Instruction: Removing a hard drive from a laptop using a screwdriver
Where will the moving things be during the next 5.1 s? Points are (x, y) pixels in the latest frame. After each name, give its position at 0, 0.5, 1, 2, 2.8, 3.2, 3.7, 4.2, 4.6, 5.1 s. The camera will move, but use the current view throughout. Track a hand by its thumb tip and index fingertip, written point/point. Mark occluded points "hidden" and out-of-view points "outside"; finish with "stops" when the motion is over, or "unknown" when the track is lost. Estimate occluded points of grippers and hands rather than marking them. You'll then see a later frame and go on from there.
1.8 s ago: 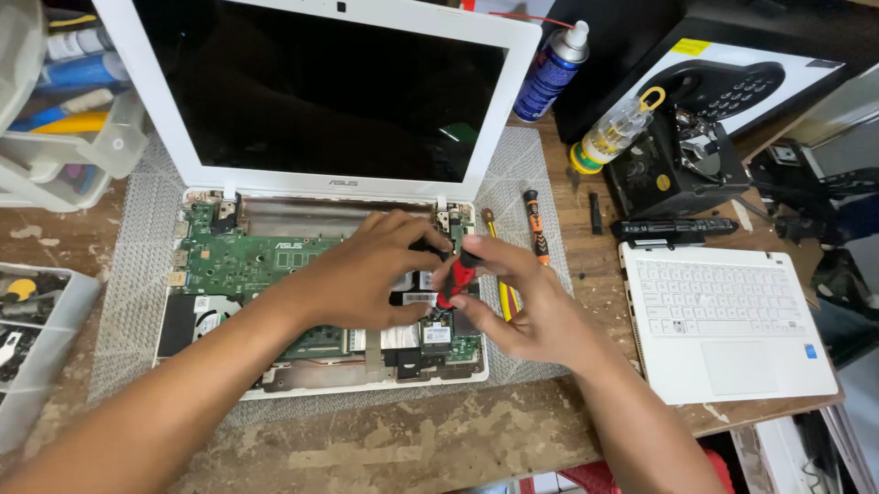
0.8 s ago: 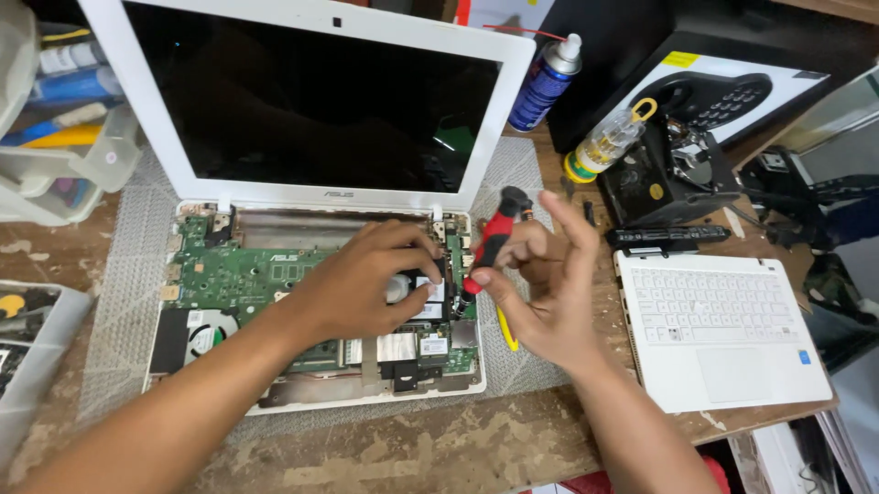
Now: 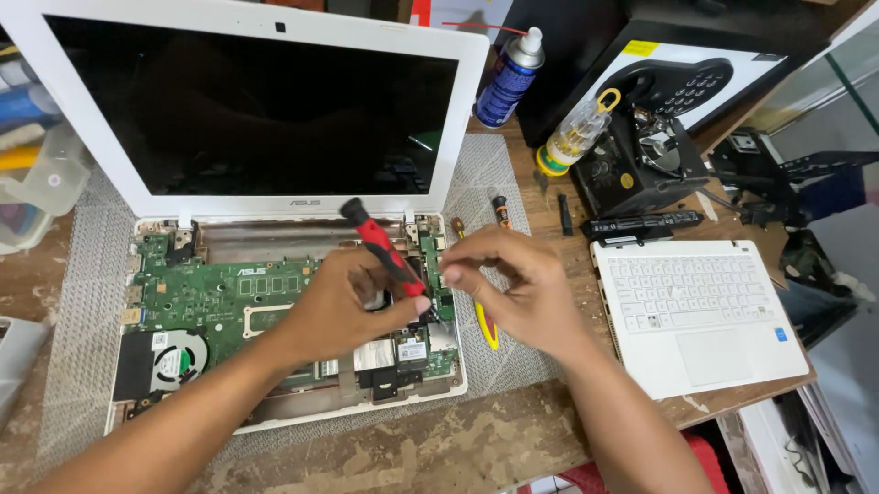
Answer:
red and black screwdriver: (393, 261) (338, 269) (342, 268) (366, 285) (377, 287) (370, 270) (404, 236) (440, 217) (491, 223) (489, 223)
left hand: (428, 304)/(421, 290) (404, 278)/(393, 274) (407, 266)/(396, 272) (422, 293)/(419, 272) (430, 298)/(426, 276) (428, 292)/(418, 287) (425, 312)/(409, 262) (400, 330)/(420, 279) (388, 326)/(408, 281) (415, 303)/(424, 283)
right hand: (448, 273)/(442, 259) (460, 268)/(441, 265) (460, 285)/(439, 274) (528, 275)/(515, 278) (507, 275)/(496, 269) (432, 324)/(425, 316) (428, 297)/(417, 287) (436, 282)/(436, 272) (440, 277)/(444, 248) (447, 268)/(448, 237)

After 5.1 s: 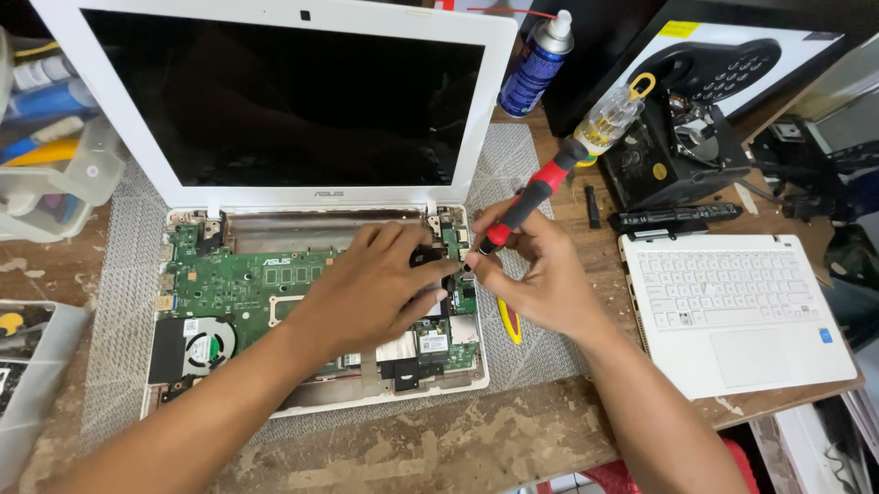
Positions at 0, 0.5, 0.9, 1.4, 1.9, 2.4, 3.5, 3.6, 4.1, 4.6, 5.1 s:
red and black screwdriver: (516, 214) (512, 214) (506, 219) (483, 235) (436, 288) (428, 292) (413, 288) (417, 288) (390, 295) (392, 291) (397, 297)
left hand: (440, 295)/(448, 274) (433, 289)/(447, 282) (431, 288)/(448, 279) (426, 273)/(444, 264) (395, 225)/(415, 218) (403, 227)/(414, 229) (379, 318)/(392, 280) (386, 319)/(397, 280) (359, 306)/(384, 286) (391, 306)/(399, 285) (398, 321)/(403, 296)
right hand: (472, 260)/(474, 228) (470, 260)/(470, 227) (464, 265)/(465, 234) (451, 278)/(444, 259) (391, 321)/(389, 300) (397, 319)/(396, 311) (396, 311)/(390, 305) (399, 311)/(400, 312) (377, 307)/(387, 297) (399, 311)/(415, 325) (400, 310)/(413, 318)

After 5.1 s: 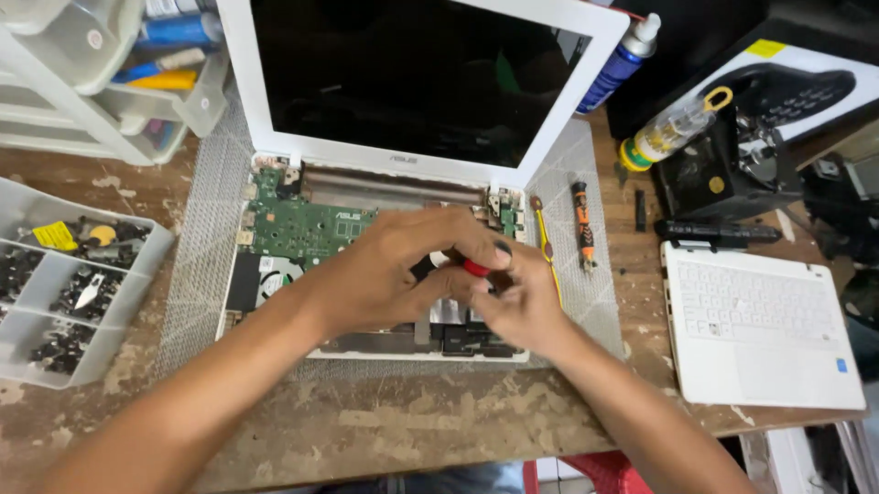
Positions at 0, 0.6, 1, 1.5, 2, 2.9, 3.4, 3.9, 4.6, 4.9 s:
red and black screwdriver: (475, 268) (463, 261) (453, 264) (457, 273) (463, 277) (456, 267) (451, 266) (448, 278) (448, 276) (462, 267)
left hand: (488, 287)/(499, 264) (491, 293)/(490, 245) (469, 279)/(481, 249) (467, 288)/(477, 261) (467, 284)/(481, 265) (466, 290)/(475, 246) (469, 287)/(467, 243) (474, 293)/(473, 258) (474, 299)/(467, 257) (461, 286)/(482, 252)
right hand: (463, 282)/(478, 291) (447, 274)/(452, 256) (451, 292)/(443, 267) (449, 285)/(429, 255) (455, 283)/(445, 274) (453, 287)/(437, 265) (454, 281)/(436, 263) (450, 282)/(448, 269) (450, 288)/(446, 270) (449, 293)/(436, 288)

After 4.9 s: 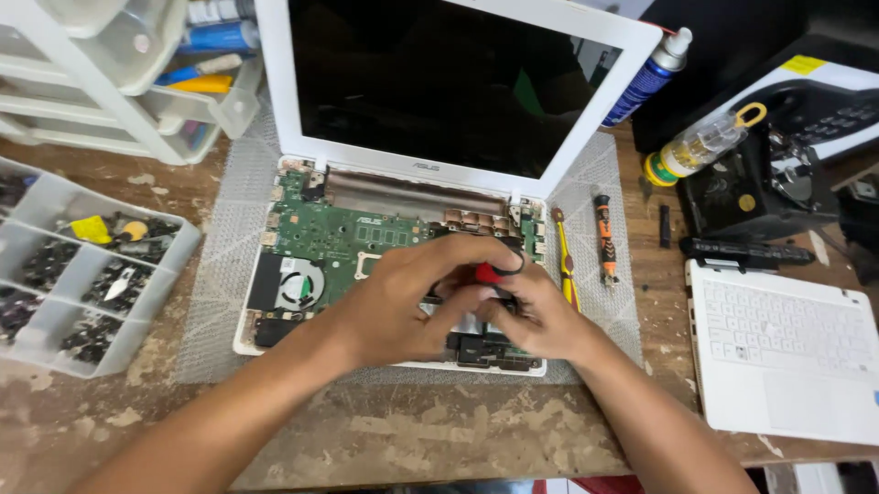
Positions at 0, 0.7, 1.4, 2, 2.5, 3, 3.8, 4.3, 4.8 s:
left hand: (484, 294)/(507, 260) (496, 305)/(499, 266) (478, 289)/(496, 244) (470, 291)/(502, 239) (481, 282)/(507, 247) (446, 268)/(468, 254) (437, 294)/(438, 284) (436, 297)/(440, 294) (436, 304)/(441, 295)
right hand: (470, 302)/(457, 295) (460, 303)/(467, 287) (467, 291)/(457, 285) (468, 291)/(465, 298) (473, 297)/(462, 281) (479, 296)/(538, 231) (492, 296)/(532, 244) (498, 287)/(539, 235) (498, 285)/(545, 231)

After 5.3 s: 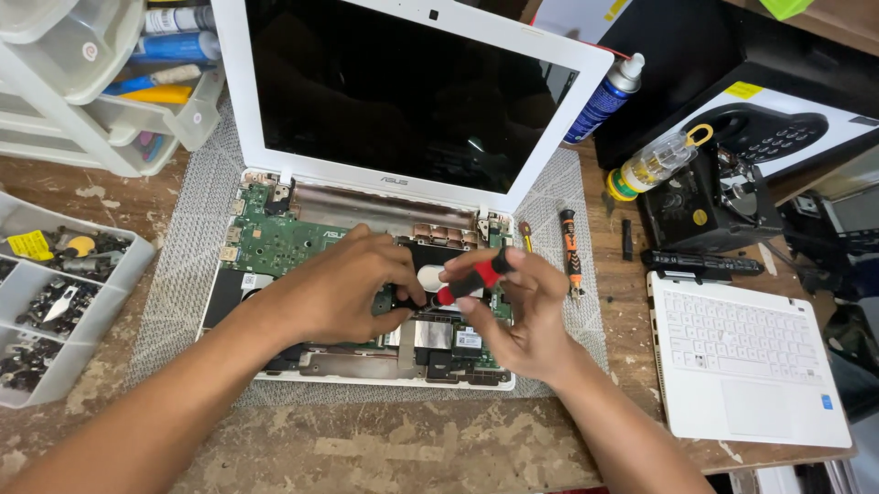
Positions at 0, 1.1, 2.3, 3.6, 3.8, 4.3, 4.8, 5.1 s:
red and black screwdriver: (468, 283) (508, 245) (375, 237) (398, 280) (396, 280) (398, 273) (416, 265) (443, 286)
left hand: (404, 318)/(411, 310) (416, 300)/(413, 306) (429, 266)/(412, 240) (451, 310)/(451, 285) (449, 312)/(450, 286) (449, 300)/(449, 283) (450, 299)/(432, 274) (454, 305)/(458, 283)
right hand: (463, 298)/(511, 248) (499, 257)/(575, 202) (493, 255)/(469, 249) (583, 292)/(581, 291) (583, 295)/(580, 295) (581, 272)/(576, 271) (445, 303)/(453, 275) (463, 297)/(471, 282)

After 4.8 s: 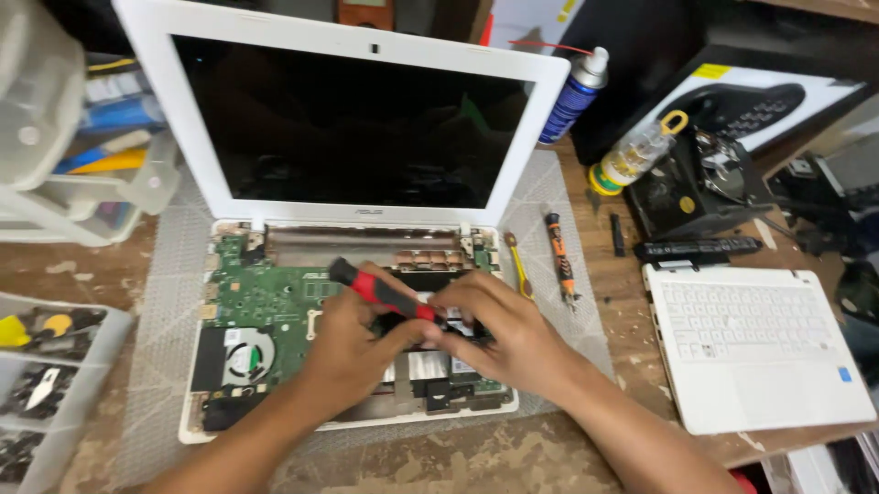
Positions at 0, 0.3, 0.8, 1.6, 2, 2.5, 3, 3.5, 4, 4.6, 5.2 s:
red and black screwdriver: (394, 298) (425, 315) (493, 253) (489, 240) (463, 249) (455, 248) (436, 248) (428, 252) (425, 253) (424, 252) (430, 249)
left hand: (435, 327)/(414, 303) (437, 334)/(439, 312) (383, 293)/(358, 267) (405, 304)/(377, 283) (407, 308)/(380, 282) (408, 308)/(386, 280) (410, 308)/(385, 284) (406, 308)/(394, 276) stops
right hand: (427, 335)/(432, 305) (447, 323)/(454, 306) (463, 287)/(466, 268) (453, 265)/(450, 252) (433, 267)/(433, 257) (419, 266)/(425, 255) (417, 280)/(458, 217) (416, 278)/(454, 222) (427, 280)/(444, 226) (421, 278)/(445, 235) (418, 279)/(454, 222)

